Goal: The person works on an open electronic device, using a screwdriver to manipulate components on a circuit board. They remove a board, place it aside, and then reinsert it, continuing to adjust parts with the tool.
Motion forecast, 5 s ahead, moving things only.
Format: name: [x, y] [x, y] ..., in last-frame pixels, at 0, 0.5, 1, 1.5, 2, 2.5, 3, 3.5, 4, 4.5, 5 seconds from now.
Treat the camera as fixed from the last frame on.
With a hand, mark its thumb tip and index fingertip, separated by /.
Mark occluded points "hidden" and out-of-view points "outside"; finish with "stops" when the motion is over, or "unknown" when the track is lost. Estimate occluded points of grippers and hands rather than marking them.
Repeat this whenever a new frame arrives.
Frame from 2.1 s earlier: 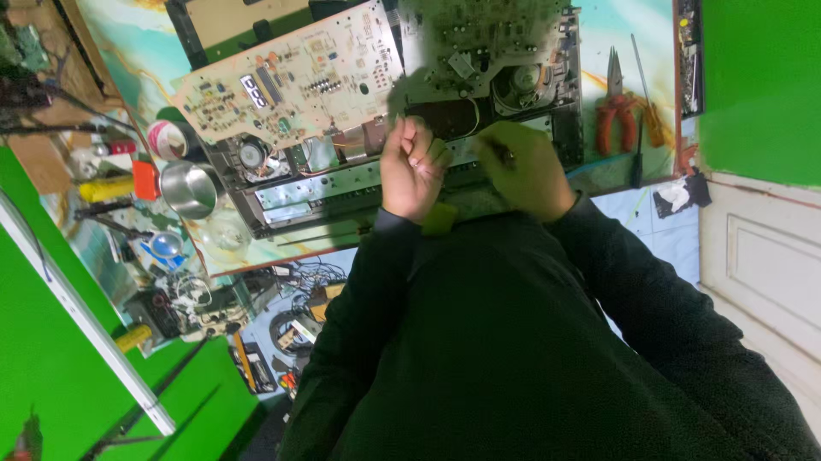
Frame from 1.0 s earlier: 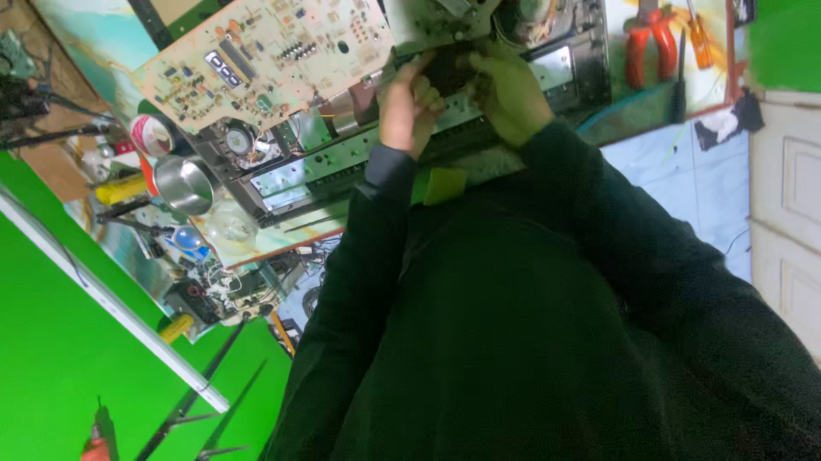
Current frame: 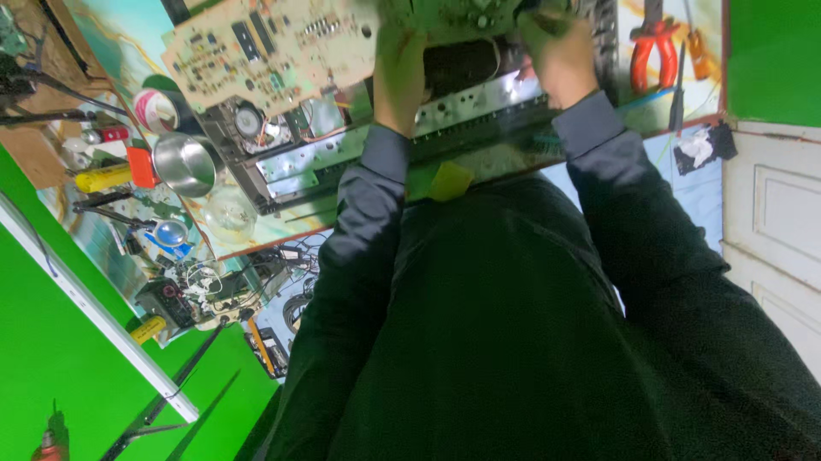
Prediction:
long beige and green circuit board with digit display: [280, 51] [280, 42] [274, 50] [274, 54] [275, 76] [314, 123] [314, 129] [328, 139] [311, 149] stops
shorter beige and green circuit board with metal plate: [464, 18] outside outside outside [480, 13] [500, 60] [500, 67] [506, 73] [543, 83] [529, 109] [534, 86]
left hand: [416, 33]/[422, 36] [411, 4]/outside [401, 3]/[393, 3] [406, 29]/[403, 22] [439, 52]/[429, 13] [455, 106]/[452, 87] [460, 124]/[456, 103] [480, 141]/[469, 127] [423, 52]/[444, 74] [441, 56]/[440, 51] [437, 29]/[447, 38]
right hand: [525, 24]/[528, 18] [504, 33]/[498, 30] [504, 36]/[495, 36] outside [496, 11]/outside [507, 100]/[491, 83] [496, 119]/[488, 100] [504, 136]/[502, 120] [469, 40]/[477, 33] [467, 54]/[479, 55] [461, 39]/[473, 38]

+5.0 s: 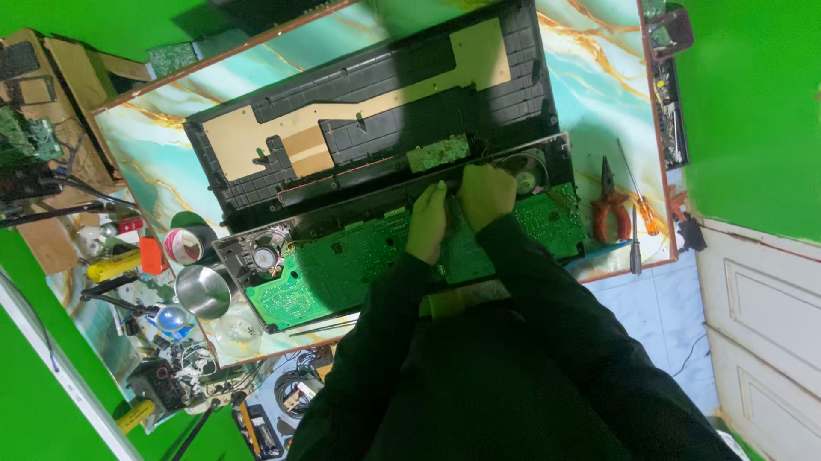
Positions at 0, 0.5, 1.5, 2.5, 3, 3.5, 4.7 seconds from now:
shorter beige and green circuit board with metal plate: [526, 224] [477, 245] stops
left hand: [442, 182]/[449, 184] [390, 206]/[426, 191] [339, 364]/[430, 343] [298, 440]/[304, 423] [167, 382]/[168, 375] [176, 309]/[179, 301] [169, 392]/[177, 372]
right hand: [462, 185]/[472, 185] [465, 218]/[475, 208] [398, 451]/[387, 441] [315, 447]/[311, 434] [175, 384]/[174, 375] [178, 313]/[175, 311] [203, 403]/[198, 378]

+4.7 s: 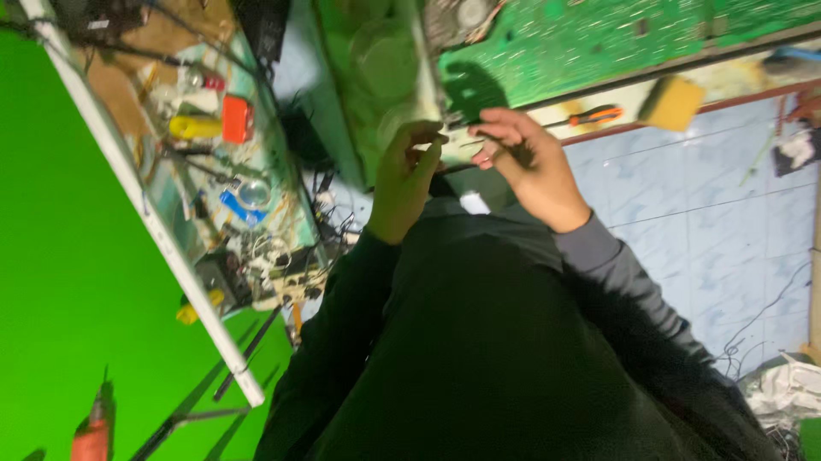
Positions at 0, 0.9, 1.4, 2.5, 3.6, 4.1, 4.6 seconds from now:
long beige and green circuit board with digit display: [577, 41] [577, 41] [577, 41] outside outside outside outside
shorter beige and green circuit board with metal plate: [763, 18] [763, 18] [763, 18] outside outside outside outside
left hand: [437, 143]/[439, 127] [743, 89]/[734, 92] outside outside outside outside outside
right hand: [494, 143]/[487, 113] outside outside outside outside outside outside

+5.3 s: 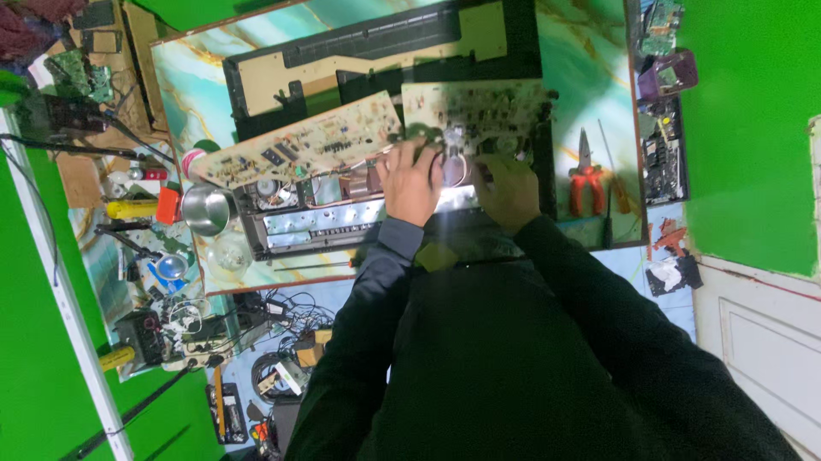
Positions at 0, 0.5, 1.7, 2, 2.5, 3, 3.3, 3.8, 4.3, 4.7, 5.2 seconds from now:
shorter beige and green circuit board with metal plate: [477, 115] [481, 116] [487, 126] [486, 119] [475, 119] [477, 121] [475, 123] [470, 125] [466, 128] [471, 136] [474, 138]
left hand: [435, 165]/[434, 146] [446, 171]/[439, 143] [449, 182]/[452, 143] [450, 176]/[444, 146] [448, 181]/[448, 144] [449, 176]/[449, 149] [449, 175]/[453, 153] [444, 173]/[449, 155] [445, 173]/[448, 155] [448, 170]/[449, 156] [454, 213]/[450, 219]
right hand: [473, 169]/[478, 162] [466, 160]/[471, 146] [456, 159]/[474, 139] [465, 157]/[477, 143] [465, 159]/[469, 152] [458, 157]/[462, 152] [457, 163]/[465, 152] [460, 158]/[464, 151] [458, 159]/[461, 148] [476, 173]/[481, 169] [482, 209]/[482, 211]

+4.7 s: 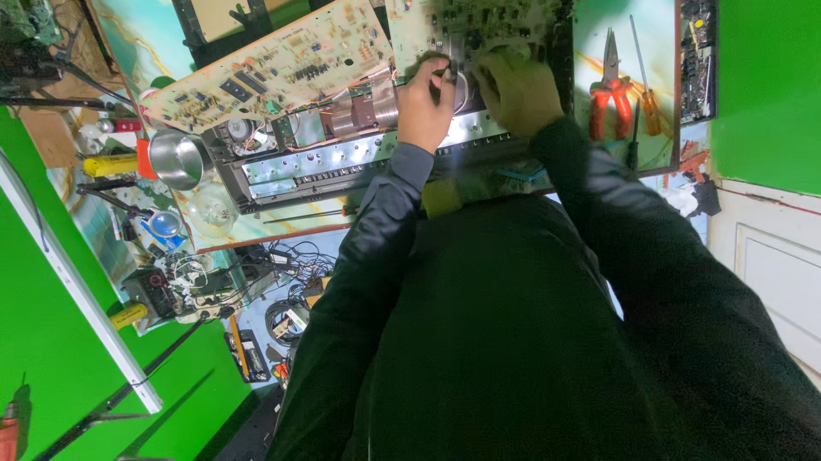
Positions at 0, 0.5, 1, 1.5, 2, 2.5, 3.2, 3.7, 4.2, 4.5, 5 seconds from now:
long beige and green circuit board with digit display: [272, 70] [272, 70] [272, 70] [272, 70] [272, 61] [272, 46] [288, 57] stops
left hand: [445, 77]/[446, 58] [454, 129]/[450, 136] [402, 104]/[398, 100] [398, 56]/[385, 45] [392, 54]/[394, 66] [392, 44]/[395, 62] [375, 111]/[369, 103] [359, 98]/[367, 104] [363, 103]/[369, 107] [378, 122]/[385, 127] [428, 119]/[428, 122]
right hand: [478, 78]/[485, 73] [486, 120]/[486, 123] [553, 67]/[558, 60] [541, 49]/[546, 42] [547, 44]/[544, 52] [511, 76]/[523, 66] [492, 73]/[487, 66] [485, 77]/[481, 82] [488, 84]/[487, 79] [489, 94]/[492, 99] [486, 93]/[489, 98]

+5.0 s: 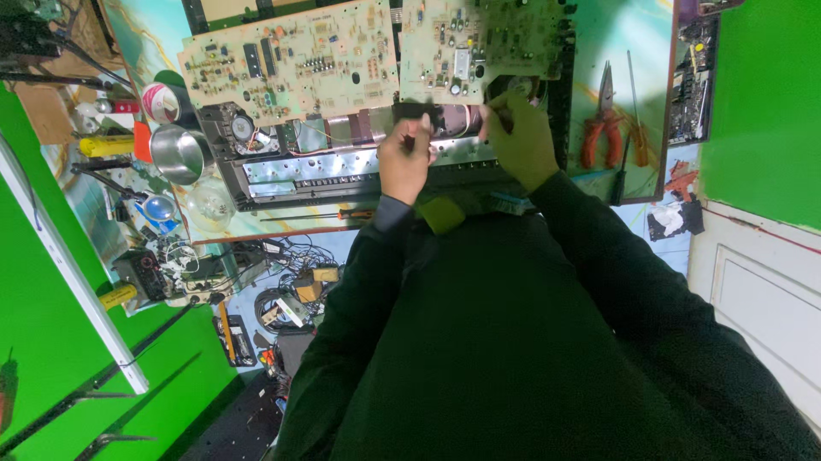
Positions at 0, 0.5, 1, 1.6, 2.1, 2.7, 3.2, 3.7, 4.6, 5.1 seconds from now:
left hand: [425, 129]/[425, 132] [429, 113]/[434, 108] [439, 114]/[447, 112] [441, 117]/[451, 117] [442, 119]/[448, 118] [444, 69]/[431, 59] [457, 59]/[440, 52] stops
right hand: [484, 109]/[487, 114] [462, 76]/[465, 68] [461, 77]/[470, 70] [467, 78]/[469, 61] [473, 80]/[474, 63] [469, 83]/[475, 68] [466, 78]/[476, 71] [466, 90]/[476, 65] [468, 77]/[477, 68] [465, 86]/[477, 73]

